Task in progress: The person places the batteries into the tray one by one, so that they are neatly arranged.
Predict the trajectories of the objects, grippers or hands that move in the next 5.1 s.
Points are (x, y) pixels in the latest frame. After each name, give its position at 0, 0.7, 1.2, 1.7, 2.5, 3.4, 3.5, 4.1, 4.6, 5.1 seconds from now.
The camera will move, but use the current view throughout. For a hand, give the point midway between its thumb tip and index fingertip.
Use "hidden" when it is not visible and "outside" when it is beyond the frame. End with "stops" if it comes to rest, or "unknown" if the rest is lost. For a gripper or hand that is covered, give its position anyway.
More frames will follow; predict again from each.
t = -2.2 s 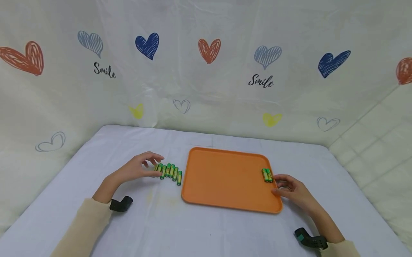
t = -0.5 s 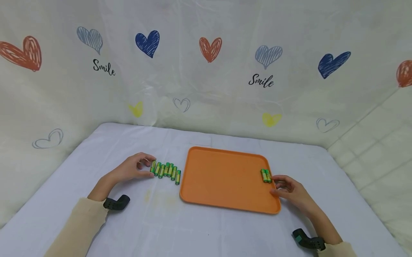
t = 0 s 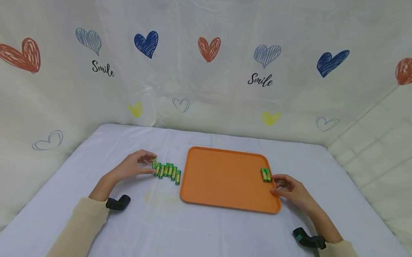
green and yellow battery: (154, 163) (163, 160) (174, 155) (185, 154) (206, 156) (226, 159) (229, 160) (242, 163) (252, 165) (258, 169)
left hand: (161, 165) (170, 162) (180, 157) (191, 156) (211, 157) (232, 163) (234, 163) (247, 166) (258, 168) (264, 173)

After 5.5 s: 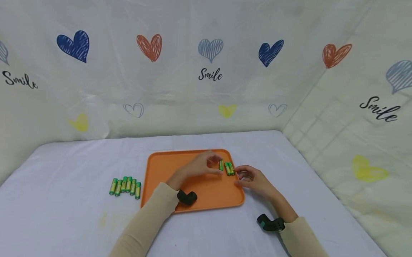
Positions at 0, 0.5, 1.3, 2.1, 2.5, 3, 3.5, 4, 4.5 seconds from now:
left hand: (229, 167) (232, 169) (232, 171) (227, 169) (221, 172) (213, 171) (203, 171) (189, 172) (165, 173)

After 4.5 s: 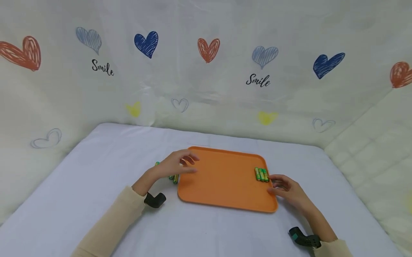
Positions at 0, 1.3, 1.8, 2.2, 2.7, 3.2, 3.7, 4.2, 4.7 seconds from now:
green and yellow battery: (156, 169) (156, 169) (155, 169) (155, 168) (154, 167) (154, 165) (156, 163) (163, 159) (176, 158)
left hand: (202, 166) (163, 168) (162, 169) (161, 168) (160, 168) (161, 165) (162, 163) (169, 161) (183, 158)

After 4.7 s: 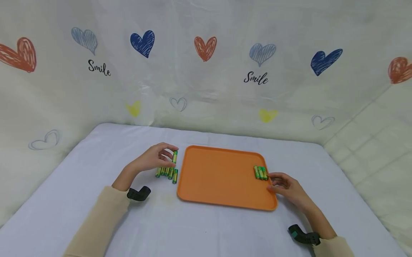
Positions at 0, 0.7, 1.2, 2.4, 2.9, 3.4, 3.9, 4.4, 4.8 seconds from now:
green and yellow battery: (174, 157) (190, 157) (202, 158) (232, 163) (245, 168) (251, 170) (253, 171) stops
left hand: (182, 157) (197, 158) (208, 160) (238, 165) (252, 171) (258, 174) (261, 173) stops

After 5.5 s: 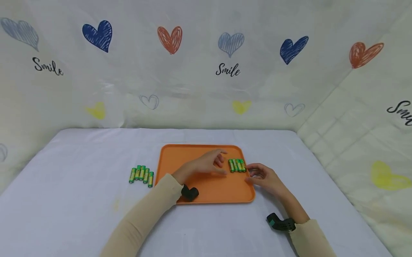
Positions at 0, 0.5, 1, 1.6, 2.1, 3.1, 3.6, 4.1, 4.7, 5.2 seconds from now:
green and yellow battery: (132, 176) (132, 176) (132, 176) (132, 176) (132, 176) (132, 176) (131, 175) (131, 176) (133, 172) (145, 166)
left hand: (233, 163) (230, 167) (218, 164) (193, 166) (171, 166) (141, 173) (140, 175) (139, 176) (141, 171) (153, 166)

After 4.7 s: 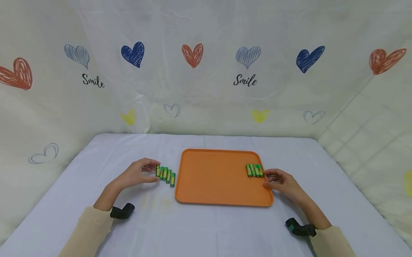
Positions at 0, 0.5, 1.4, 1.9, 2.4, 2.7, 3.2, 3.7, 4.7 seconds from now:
green and yellow battery: (158, 171) (169, 167) (195, 163) (216, 161) (232, 163) (238, 165) (245, 169) stops
left hand: (164, 172) (175, 168) (201, 164) (223, 163) (238, 166) (245, 168) (252, 173) (253, 173) (241, 171)

